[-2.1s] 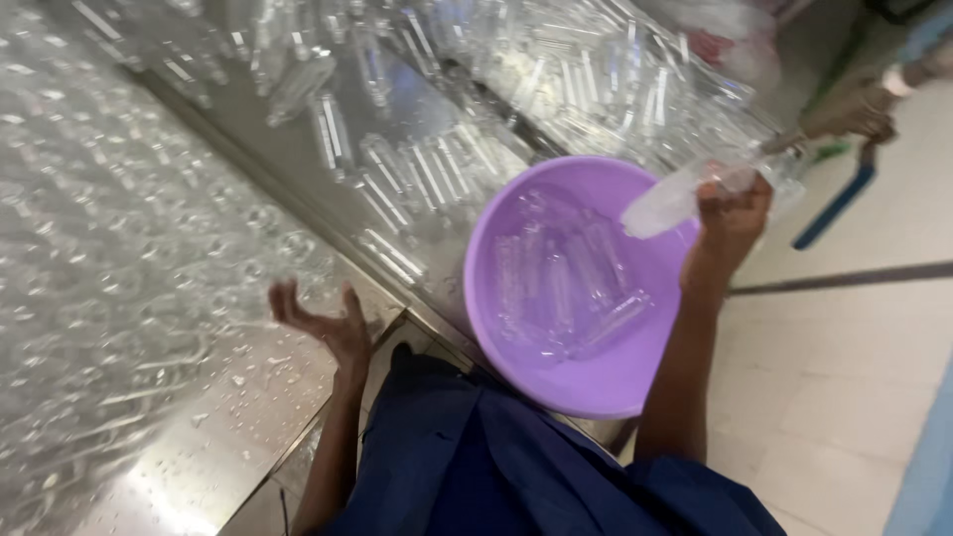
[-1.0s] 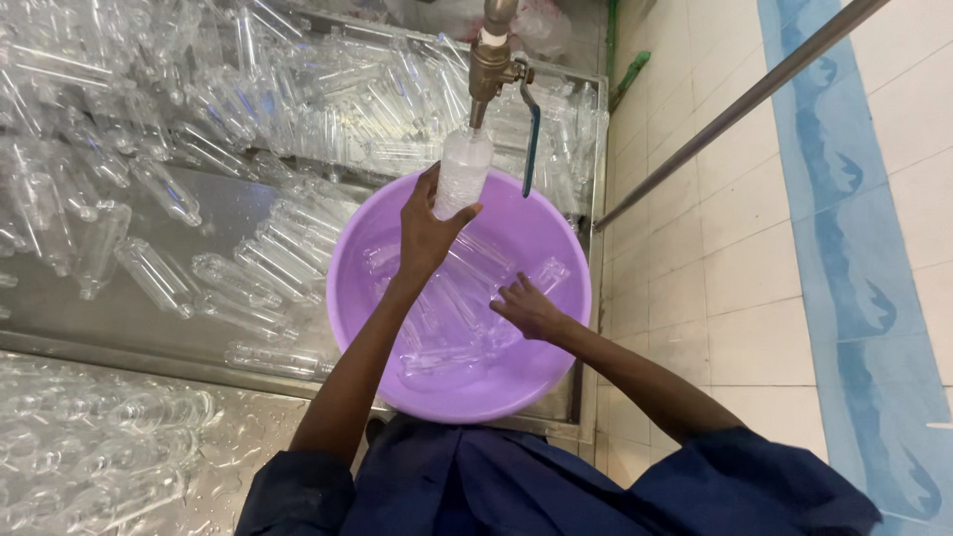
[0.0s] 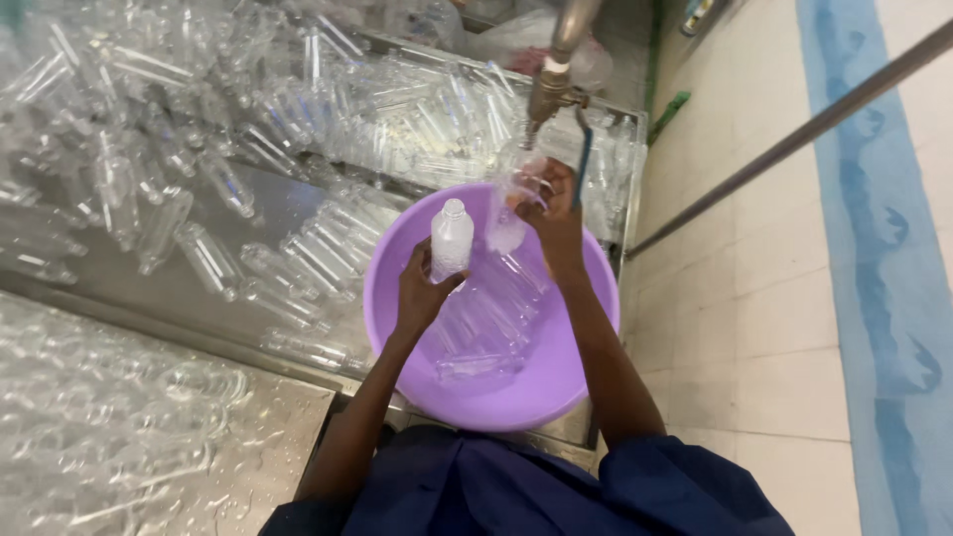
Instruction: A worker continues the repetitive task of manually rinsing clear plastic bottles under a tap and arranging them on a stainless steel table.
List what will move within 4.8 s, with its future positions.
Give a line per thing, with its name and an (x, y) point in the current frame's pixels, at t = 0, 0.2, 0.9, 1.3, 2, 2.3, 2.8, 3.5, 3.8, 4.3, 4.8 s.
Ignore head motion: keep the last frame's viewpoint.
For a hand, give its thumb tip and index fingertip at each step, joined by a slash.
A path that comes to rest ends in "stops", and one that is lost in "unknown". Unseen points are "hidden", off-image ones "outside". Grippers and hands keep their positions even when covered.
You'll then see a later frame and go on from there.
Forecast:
clear plastic bottle: (451, 241) (391, 265) (260, 419) (159, 511) hidden hidden hidden hidden hidden hidden hidden
clear plastic bottle: (517, 201) (504, 199) (503, 194) (489, 200) (497, 191) (510, 187) (506, 191) (506, 195) (444, 255) (226, 493) outside
clear plastic bottle: hidden hidden hidden hidden hidden hidden (515, 268) (568, 216) (528, 205) (525, 190) (505, 206)
left hand: (471, 284)/(439, 245) (422, 302)/(381, 269) (295, 413)/(243, 418) (195, 489)/outside (369, 319)/(314, 291) (528, 237)/(498, 178) (518, 244)/(489, 191) (516, 250)/(488, 202) (464, 300)/(430, 260) (274, 467)/(217, 486) (180, 523)/outside
right hand: (512, 216)/(548, 170) (513, 204)/(547, 169) (520, 196)/(552, 168) (513, 196)/(539, 169) (506, 195)/(547, 166) (525, 195)/(543, 168) (484, 266)/(505, 243) (553, 222)/(588, 182) (515, 201)/(553, 159) (526, 181)/(558, 158) (522, 190)/(529, 186)

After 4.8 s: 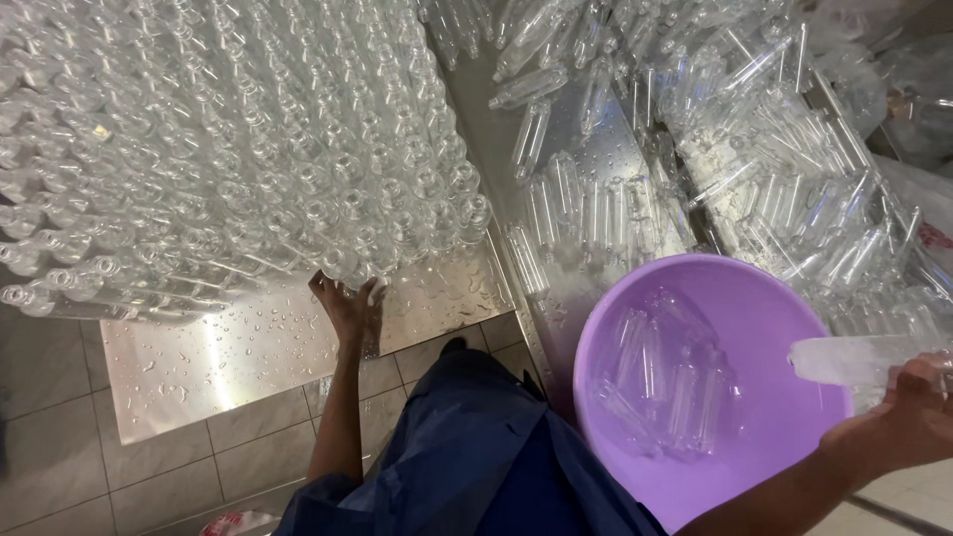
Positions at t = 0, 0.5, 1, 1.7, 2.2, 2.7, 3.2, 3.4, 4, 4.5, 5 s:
clear plastic bottle: (871, 362) (892, 355) (899, 360) (885, 347) (886, 349) (865, 344) (531, 288) (440, 293) (306, 273) hidden hidden
clear plastic bottle: hidden hidden hidden (747, 394) (933, 469) (924, 460) (875, 347) (897, 372) (870, 361) (897, 362) (904, 358)
left hand: (381, 279)/(332, 263) (406, 275)/(351, 271) (871, 410)/(898, 324) (850, 395)/(864, 328) (849, 396)/(866, 327) (820, 397)/(834, 328) (550, 323)/(523, 275) (464, 311)/(427, 275) (340, 279)/(290, 269) (424, 262)/(379, 251) (870, 410)/(904, 326)
right hand: (911, 369)/(933, 378) (917, 361)/outside (899, 371)/outside (724, 383)/(766, 375) (889, 444)/outside (914, 439)/outside (891, 352)/outside (939, 375)/outside (916, 369)/(914, 378) (924, 368)/outside (924, 378)/outside

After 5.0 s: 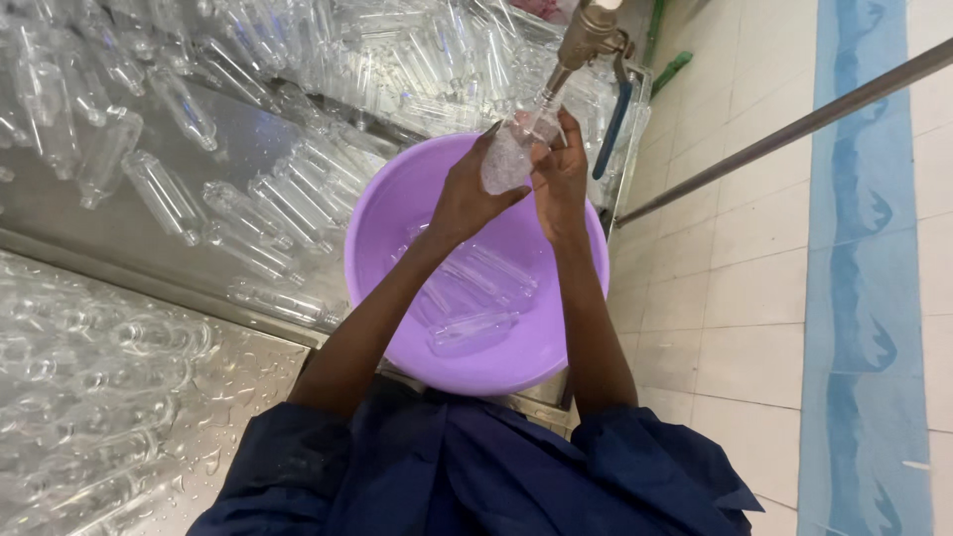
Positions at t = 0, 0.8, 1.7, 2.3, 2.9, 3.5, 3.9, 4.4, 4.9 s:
clear plastic bottle: (521, 147) (517, 144) (484, 188) (198, 456) outside hidden hidden hidden hidden
clear plastic bottle: hidden (581, 242) (564, 185) (533, 155) (529, 153) (524, 156) (522, 161) (522, 144) (529, 145)
clear plastic bottle: (475, 331) (475, 331) (475, 331) (475, 331) (475, 331) (475, 331) (475, 331) (500, 314) (540, 297)
left hand: (539, 199)/(505, 123) (532, 200)/(498, 132) (503, 237)/(468, 182) (244, 439)/(174, 462) outside (123, 511)/outside (529, 220)/(478, 135) (538, 198)/(505, 134) (542, 201)/(510, 141)
right hand: (536, 153)/(559, 115) (558, 250)/(548, 232) (541, 196)/(578, 151) (536, 139)/(568, 120) (550, 141)/(556, 165) (528, 153)/(561, 123) (528, 163)/(558, 129) (497, 285)/(538, 277) (549, 267)/(537, 261)

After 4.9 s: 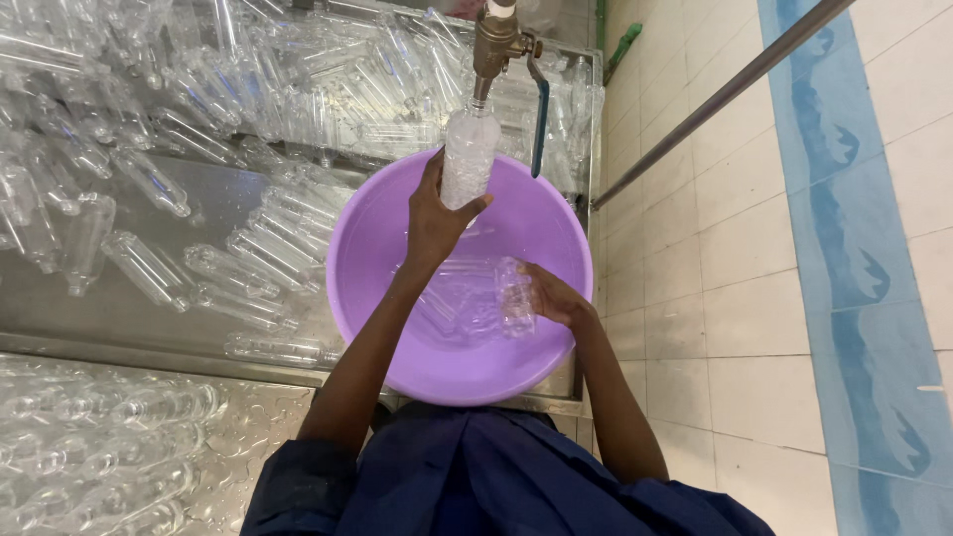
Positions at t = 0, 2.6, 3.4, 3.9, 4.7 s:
clear plastic bottle: (469, 156) outside hidden hidden hidden
clear plastic bottle: (514, 298) (480, 154) (490, 166) (398, 230) (114, 442)
clear plastic bottle: hidden hidden (477, 303) (454, 329) (138, 376)
left hand: (492, 207)/(450, 156) outside (511, 219)/(466, 153) (444, 282)/(376, 205) (194, 453)/(103, 458)
right hand: (521, 266)/(509, 263) (505, 112)/(525, 123) (562, 165)/(540, 122) (468, 270)/(469, 279) (128, 415)/(82, 338)

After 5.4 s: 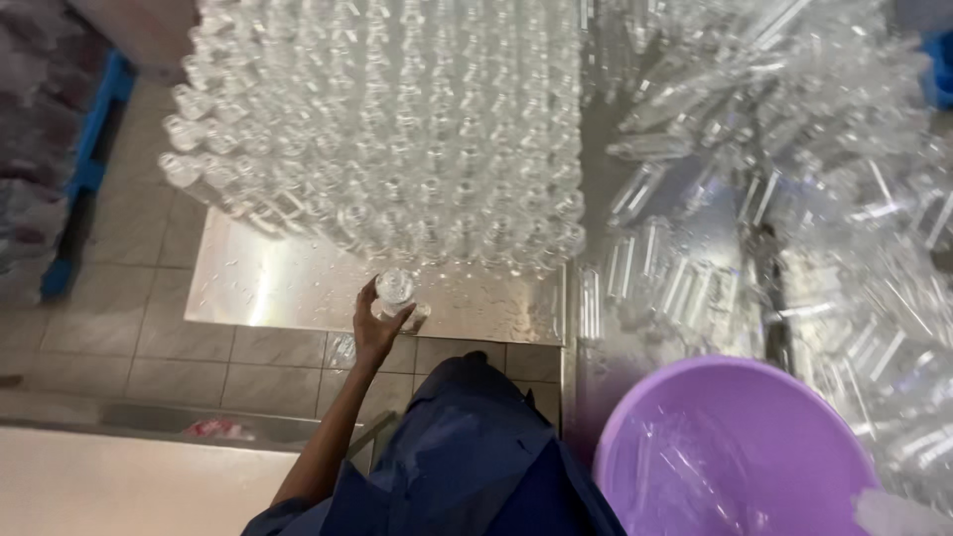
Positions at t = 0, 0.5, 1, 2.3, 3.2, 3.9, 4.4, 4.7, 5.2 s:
clear plastic bottle: (393, 293) (288, 223) (304, 227) hidden hidden hidden hidden hidden hidden
clear plastic bottle: hidden hidden (945, 522) outside (906, 514) (429, 294) (274, 252) (277, 228) hidden
clear plastic bottle: hidden hidden hidden (712, 491) outside hidden hidden hidden outside
left hand: (418, 313)/(379, 281) (328, 237)/(276, 217) (326, 248)/(241, 233) outside/(952, 499) (825, 526)/(864, 474) (452, 321)/(419, 290) (309, 257)/(255, 248) (314, 243)/(261, 214) (465, 256)/(426, 227)

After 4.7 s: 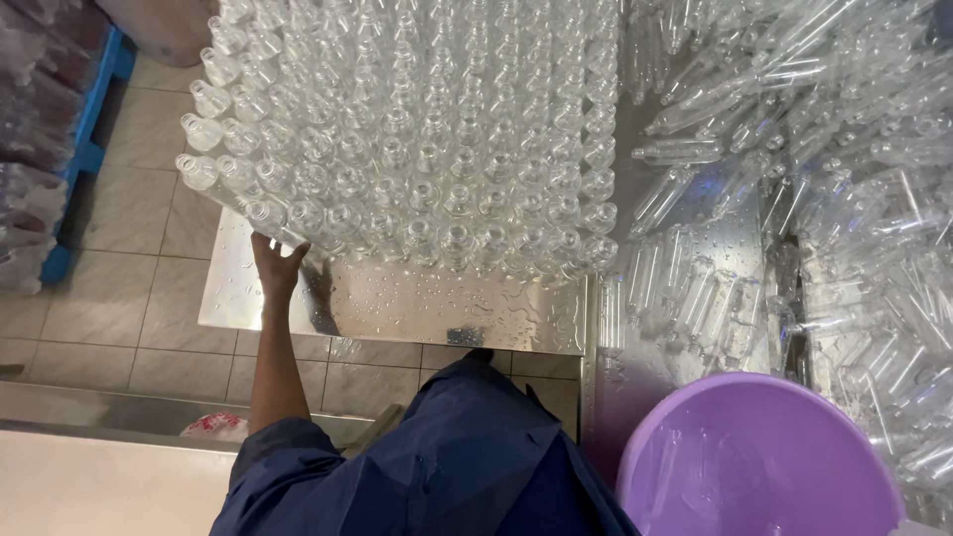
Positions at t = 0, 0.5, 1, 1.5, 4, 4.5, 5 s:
clear plastic bottle: hidden outside outside outside (283, 281) (238, 220) hidden
clear plastic bottle: (657, 480) (657, 480) (657, 480) (663, 482) hidden hidden outside
left hand: (315, 241)/(260, 211) (472, 270)/(433, 239) outside outside (323, 284)/(259, 277) (284, 233)/(228, 207) (294, 256)/(236, 265)

